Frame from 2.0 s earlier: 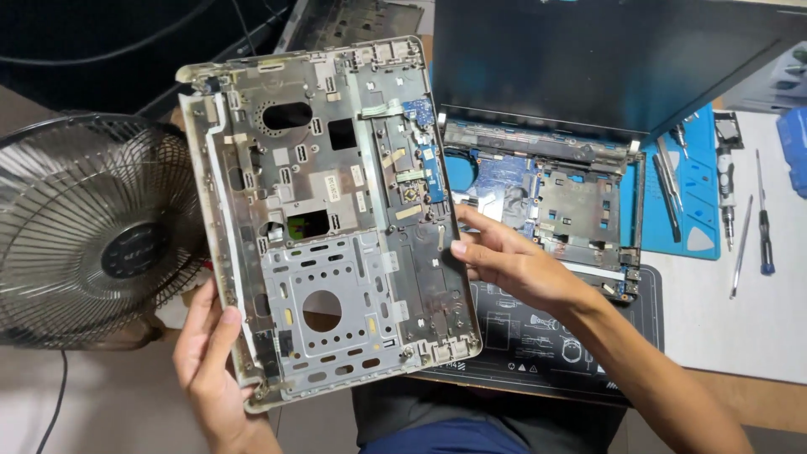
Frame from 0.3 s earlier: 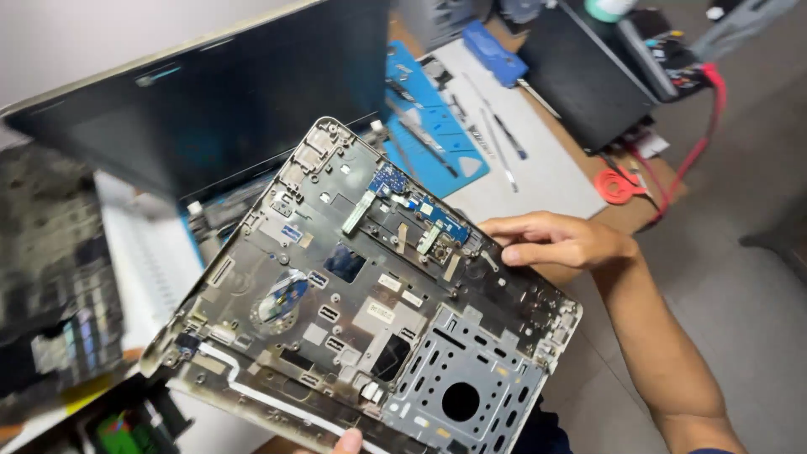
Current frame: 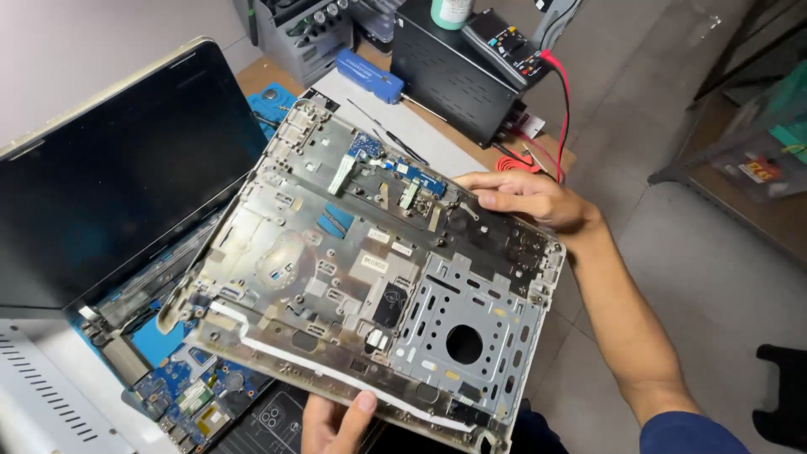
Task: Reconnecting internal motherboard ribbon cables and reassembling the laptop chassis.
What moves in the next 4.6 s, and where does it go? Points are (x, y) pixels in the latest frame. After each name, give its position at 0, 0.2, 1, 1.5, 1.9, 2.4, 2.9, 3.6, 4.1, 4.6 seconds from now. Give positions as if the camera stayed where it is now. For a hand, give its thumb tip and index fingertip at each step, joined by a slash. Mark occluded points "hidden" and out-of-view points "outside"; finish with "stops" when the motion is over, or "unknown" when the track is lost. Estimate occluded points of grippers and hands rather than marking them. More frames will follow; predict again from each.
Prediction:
silver laptop top case (palmrest frame): (378, 284) (401, 277) (356, 325) (292, 203) (233, 211) (201, 228) (159, 226) (187, 224) (190, 235) (192, 242)
left hand: (380, 394)/(364, 355) (409, 396)/(403, 372) outside/(325, 446) (229, 396)/(200, 341) (225, 397)/(193, 354) (194, 406)/(181, 383) (192, 397)/(178, 391) (200, 368)/(157, 369) (236, 385)/(174, 418) (415, 258)/(386, 242)
right hand: (482, 202)/(443, 193) (504, 201)/(473, 188) (507, 250)/(451, 224) (442, 150)/(371, 110) (361, 177)/(288, 123) (313, 186)/(258, 137) (271, 180)/(243, 150) (292, 185)/(272, 165) (294, 190)/(275, 170) (452, 125)/(437, 106)

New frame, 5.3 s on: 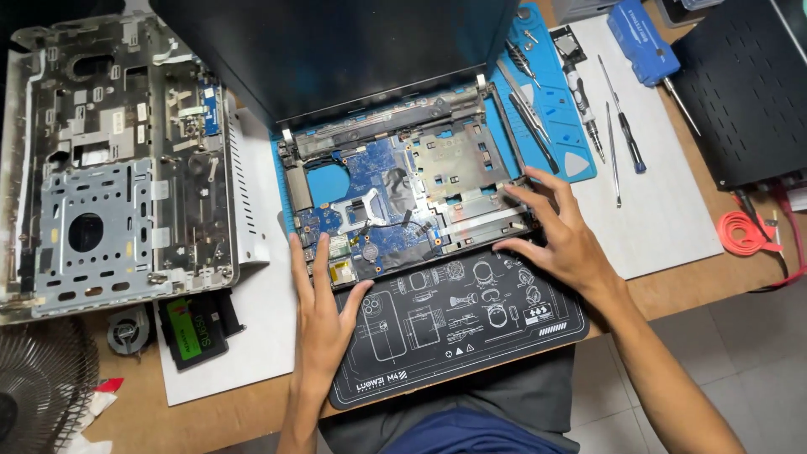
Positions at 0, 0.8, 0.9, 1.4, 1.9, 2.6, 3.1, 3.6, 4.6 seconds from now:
blue-handled screwdriver: (624, 124) (619, 123) (616, 118) (412, 93) (192, 267) (206, 259) (215, 261) (221, 267) (201, 267)
left hand: (368, 283)/(323, 235) (326, 197)/(332, 186) (323, 197)/(328, 188) (295, 200)/(306, 189) (289, 206)/(301, 195) (280, 228)/(303, 224) (300, 257)/(309, 264) (305, 256)/(321, 255) (316, 248)/(328, 249)
right hand: (498, 248)/(507, 189) (638, 155)/(646, 156) (644, 148)/(657, 147) (467, 59)/(479, 40) (293, 255)/(281, 236) (292, 249)/(280, 230) (282, 260)/(286, 238) (278, 274)/(287, 250) (265, 292)/(265, 261)

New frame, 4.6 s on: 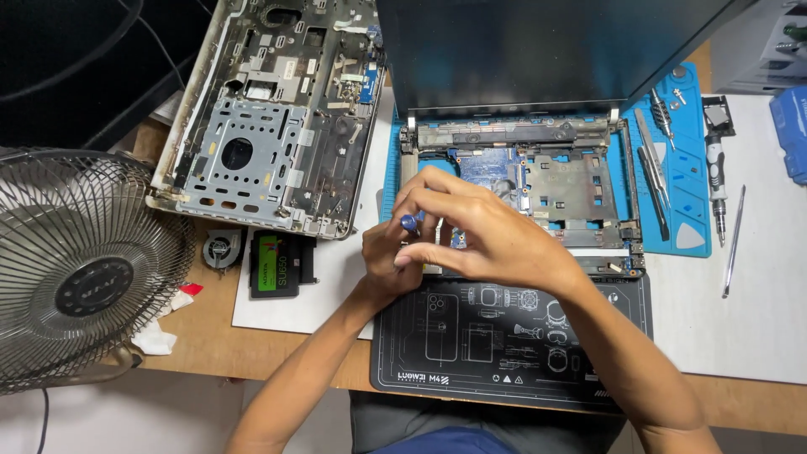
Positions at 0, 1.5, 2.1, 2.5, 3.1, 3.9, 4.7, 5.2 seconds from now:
blue-handled screwdriver: (410, 223) (411, 211) (424, 215) (436, 194) (495, 136) (428, 179) (417, 188) (403, 189)
left hand: (423, 235)/(432, 240) (419, 226)/(425, 216) (422, 227)/(421, 221) (408, 235)/(414, 213) (420, 204)/(420, 197) (392, 206)/(407, 192) (393, 206)/(405, 202) (386, 204)/(405, 210)
right hand: (395, 260)/(402, 233) (411, 236)/(404, 220) (418, 235)/(406, 215) (433, 206)/(423, 186) (505, 120)/(518, 98) (416, 184)/(437, 174) (409, 197)/(418, 185) (394, 199)/(401, 175)

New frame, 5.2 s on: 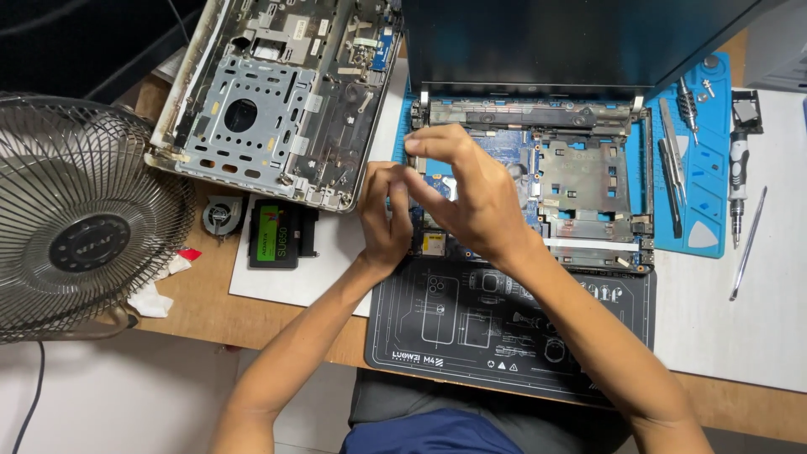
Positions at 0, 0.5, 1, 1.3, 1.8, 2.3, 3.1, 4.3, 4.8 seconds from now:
blue-handled screwdriver: (412, 161) (412, 158) (417, 161) (428, 154) (428, 148) (428, 147) (429, 156) (422, 160) (500, 97)
left hand: (392, 177)/(411, 185) (388, 183)/(414, 189) (390, 185)/(418, 177) (418, 177)/(423, 173) (419, 172)/(421, 170) (421, 171)/(421, 172) (399, 165)/(408, 171) (402, 165)/(404, 163) (411, 172)/(412, 163)
right hand: (401, 172)/(411, 146) (412, 166)/(416, 153) (414, 166)/(421, 150) (423, 146)/(441, 125) (431, 139)/(436, 120) (434, 139)/(440, 116) (423, 149)/(448, 126) (426, 151)/(434, 127) (534, 70)/(580, 48)

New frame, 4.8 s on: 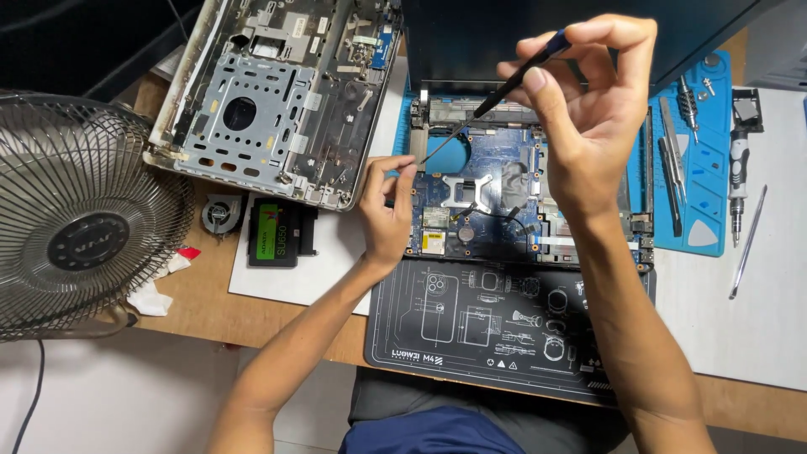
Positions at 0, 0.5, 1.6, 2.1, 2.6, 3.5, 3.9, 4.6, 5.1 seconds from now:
blue-handled screwdriver: (498, 96) (501, 96) hidden hidden outside (805, 136) (779, 136) (763, 158) (780, 185)
left hand: (410, 171)/(411, 162) (417, 172)/(419, 167) (658, 160)/(651, 158) (700, 123)/(690, 125) (677, 120)/(685, 119) (519, 224)/(528, 236) (531, 226)/(528, 238) (526, 225)/(527, 231) (535, 243)/(533, 229)

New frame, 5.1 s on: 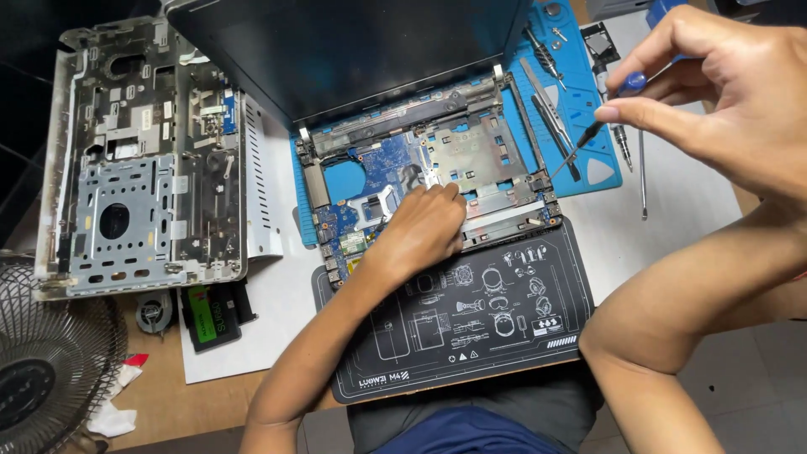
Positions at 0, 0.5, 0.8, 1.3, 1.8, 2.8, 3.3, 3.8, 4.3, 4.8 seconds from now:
blue-handled screwdriver: (593, 130) (604, 161) (605, 162) (590, 164) (604, 182) (611, 191) (611, 184) (607, 183) (609, 175) (608, 169)
left hand: (454, 235)/(448, 223) (472, 243)/(466, 200) (479, 226)/(467, 191) (494, 215)/(481, 199) (576, 202)/(606, 174) (604, 205)/(595, 203) (632, 219)/(607, 181) (610, 205)/(618, 192) (602, 196)/(606, 192) (596, 188)/(599, 183)
right hand: (599, 117)/(616, 86) (622, 173)/(620, 147) (621, 167)/(617, 144) (607, 161)/(599, 148) (622, 189)/(613, 182) (629, 201)/(627, 196) (631, 192)/(618, 183) (629, 186)/(600, 183) (634, 191)/(597, 185) (625, 195)/(593, 184)

